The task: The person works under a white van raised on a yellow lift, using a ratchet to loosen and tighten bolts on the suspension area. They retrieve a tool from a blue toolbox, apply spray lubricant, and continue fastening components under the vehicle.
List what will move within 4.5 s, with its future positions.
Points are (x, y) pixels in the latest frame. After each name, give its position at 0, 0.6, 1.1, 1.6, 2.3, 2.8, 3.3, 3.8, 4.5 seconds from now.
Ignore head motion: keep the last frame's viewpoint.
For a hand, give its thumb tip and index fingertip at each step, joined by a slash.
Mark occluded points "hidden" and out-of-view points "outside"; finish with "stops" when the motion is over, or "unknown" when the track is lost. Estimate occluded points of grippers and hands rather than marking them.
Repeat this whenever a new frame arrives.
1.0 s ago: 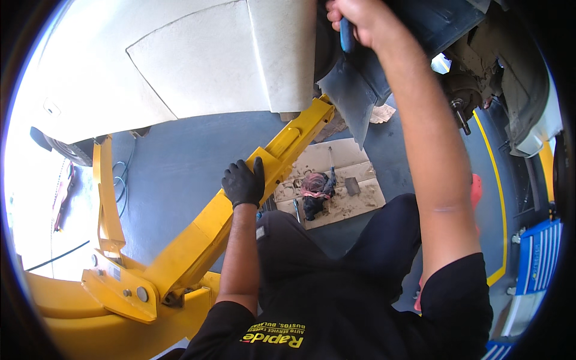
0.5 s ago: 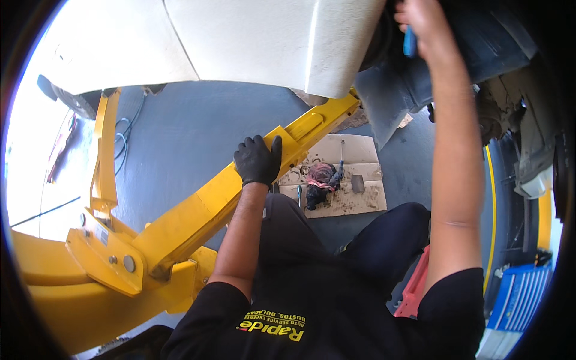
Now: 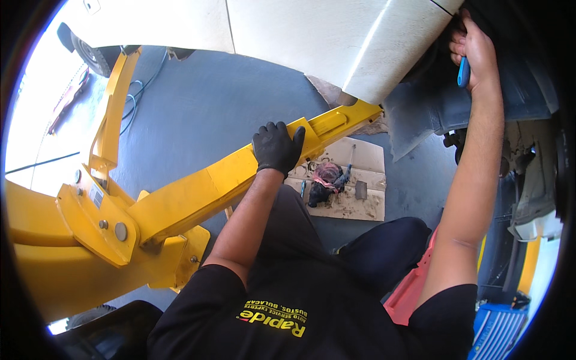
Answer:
ratchet wrench with blue handle: (464, 63) (472, 30) (469, 27) (462, 44) (450, 69) (456, 54) (462, 40) (466, 26) hidden
right hand: (462, 14)/(454, 22) (464, 14)/(458, 21) (463, 14)/(454, 19) (472, 16)/(463, 19) (470, 8)/(465, 12) (461, 10)/(457, 16) (462, 10)/(461, 14) (461, 13)/(457, 14) (459, 3)/(459, 4)

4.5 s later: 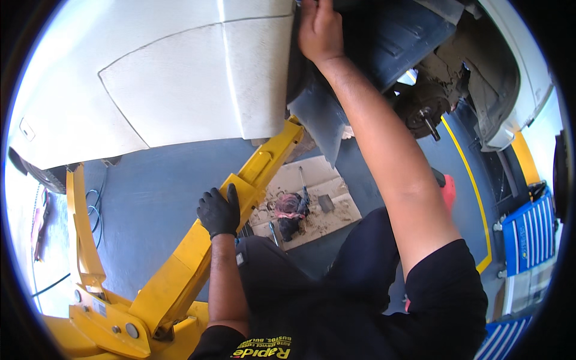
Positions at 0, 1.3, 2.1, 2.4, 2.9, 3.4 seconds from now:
ratchet wrench with blue handle: hidden hidden (313, 11) (314, 35) (314, 72) hidden
right hand: outside outside (303, 3)/(304, 7) (303, 3)/(306, 2) (300, 4)/(303, 4) (303, 2)/outside

